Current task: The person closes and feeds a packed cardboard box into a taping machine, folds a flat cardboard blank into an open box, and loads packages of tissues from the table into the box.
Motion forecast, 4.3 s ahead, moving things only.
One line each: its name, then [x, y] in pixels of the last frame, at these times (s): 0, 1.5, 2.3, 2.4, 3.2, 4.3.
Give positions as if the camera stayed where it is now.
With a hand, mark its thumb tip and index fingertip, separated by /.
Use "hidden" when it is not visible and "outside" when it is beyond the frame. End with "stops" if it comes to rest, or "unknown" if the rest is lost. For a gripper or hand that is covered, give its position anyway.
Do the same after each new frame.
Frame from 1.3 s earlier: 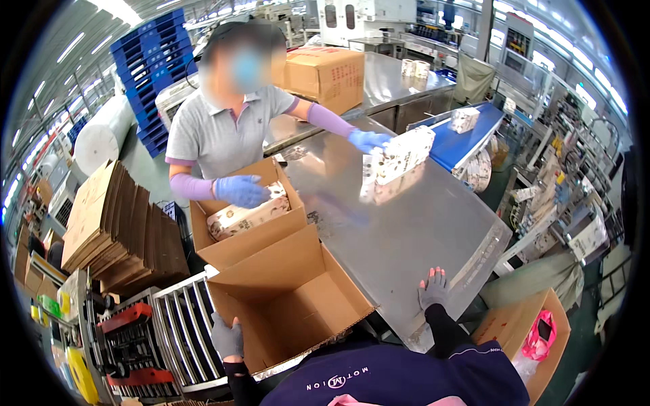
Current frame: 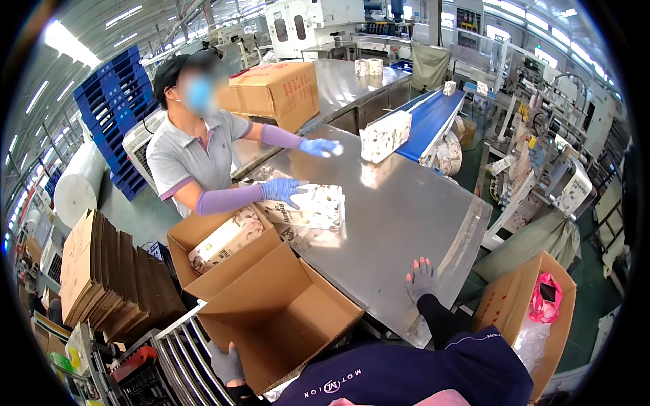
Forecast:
open cardboard box: [279, 317] [281, 316] [283, 322] [284, 321] [279, 335] [265, 339]
floral tissue pack: [449, 88] [449, 88] [449, 88] [449, 88] [449, 88] [391, 131]
left hand: [231, 345]/[217, 339] [232, 346]/[218, 340] [236, 347]/[221, 345] [235, 346]/[221, 344] [233, 355]/[209, 351] [218, 356]/[195, 345]
right hand: [408, 277]/[417, 261] [408, 278]/[417, 261] [411, 278]/[420, 260] [412, 278]/[420, 260] [404, 281]/[417, 263] [326, 183]/[336, 161]

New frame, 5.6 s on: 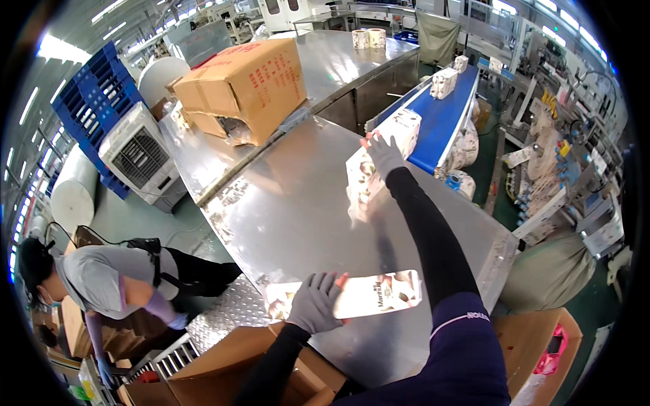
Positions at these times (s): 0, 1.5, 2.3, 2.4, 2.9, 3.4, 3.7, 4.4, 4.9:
floral tissue pack: [345, 296] [303, 392] [302, 386] [301, 382] [300, 388] [281, 379] stops
floral tissue pack: [384, 152] [255, 391] [279, 369] stops
floral tissue pack: [444, 82] [444, 82] [361, 167] [358, 177] [354, 241] [359, 296] [358, 294] [349, 304] [292, 391]
floral tissue pack: [461, 63] [461, 63] [461, 63] [461, 63] [461, 63] [461, 63] [461, 63] [348, 208] [394, 241]
left hand: [348, 317]/[345, 272] outside/[283, 385] [274, 395]/[269, 388] [276, 398]/[274, 393] [282, 397]/[276, 377] [341, 312]/[341, 276] [314, 307]/[314, 278] [336, 318]/[333, 286] [272, 395]/[257, 381]
right hand: [370, 163]/[364, 145] [285, 384]/[260, 363] [321, 180]/[325, 169] [311, 190]/[317, 172] [345, 256]/[356, 216] [433, 259]/[436, 251] [430, 253]/[437, 243] [306, 205]/[312, 174] [411, 262]/[416, 245]

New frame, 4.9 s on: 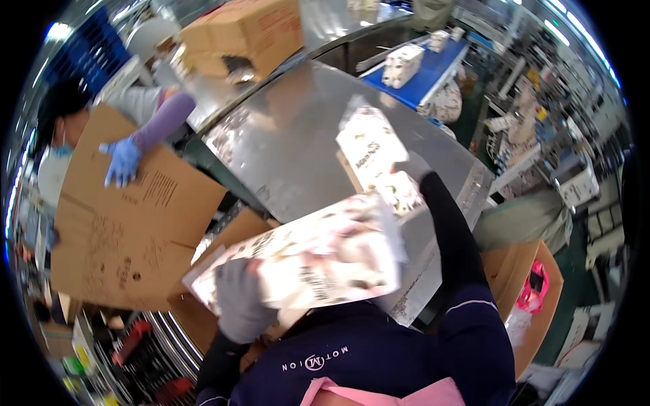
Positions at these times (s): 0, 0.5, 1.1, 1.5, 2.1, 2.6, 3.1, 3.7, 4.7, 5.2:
floral tissue pack: [300, 259] [282, 317] hidden hidden hidden hidden hidden hidden hidden hidden
floral tissue pack: [376, 157] [215, 305] [285, 316] [287, 314] [285, 314] [287, 311] [288, 318] [296, 315] stops
floral tissue pack: [403, 65] [403, 65] [403, 65] [403, 65] [403, 65] [403, 65] [403, 65] [309, 180] [326, 210] [326, 235]
floral tissue pack: hidden hidden hidden [436, 73] [436, 73] [436, 73] [436, 73] [436, 73] [359, 94] [361, 112]
left hand: [275, 290]/[262, 263] [290, 342]/[274, 313] [276, 342]/[262, 323] [269, 330]/[262, 321] [272, 331]/[258, 311] [274, 329]/[264, 317] [278, 337]/[265, 326] [295, 255]/[271, 219] [321, 213]/[321, 194] [323, 250]/[329, 231]
right hand: [392, 173]/[396, 161] [277, 282]/[248, 259] [316, 245]/[304, 231] [521, 302]/[526, 303] [493, 320]/[496, 321] [418, 269]/[409, 257] [282, 253]/[276, 242] [304, 197]/[296, 168] [333, 108]/[329, 104] [304, 161]/[299, 150]

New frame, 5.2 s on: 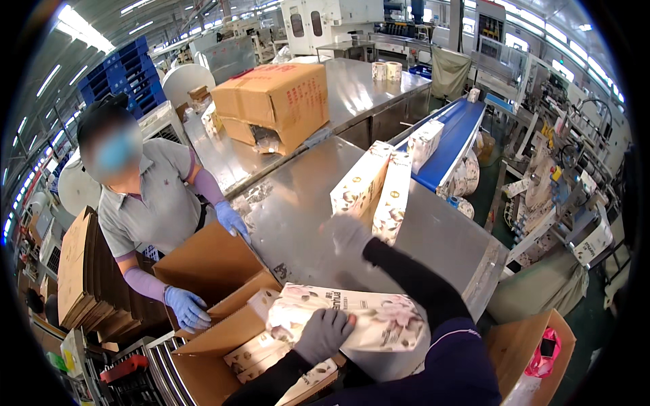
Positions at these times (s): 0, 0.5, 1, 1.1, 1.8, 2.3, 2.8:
open cardboard box: [254, 355] [254, 355] [254, 355] [254, 355] [239, 370] [201, 385] [207, 380]
floral tissue pack: [345, 319] [253, 360] [277, 362] [279, 361] [245, 373] stops
floral tissue pack: [393, 198] [367, 249] [315, 292] [254, 305] [230, 349] [230, 349] hidden
left hand: [340, 332]/[349, 315] [246, 378]/[237, 360] [269, 372]/[263, 355] [269, 375]/[263, 359] [181, 383]/[179, 377] [187, 394]/[183, 394] [153, 351]/[145, 346]
right hand: [333, 242]/[330, 230] [358, 266]/[344, 236] [361, 305]/[357, 250] [318, 329]/[301, 291] [301, 326]/[300, 310] [240, 404]/[224, 370] [230, 386]/[223, 357]

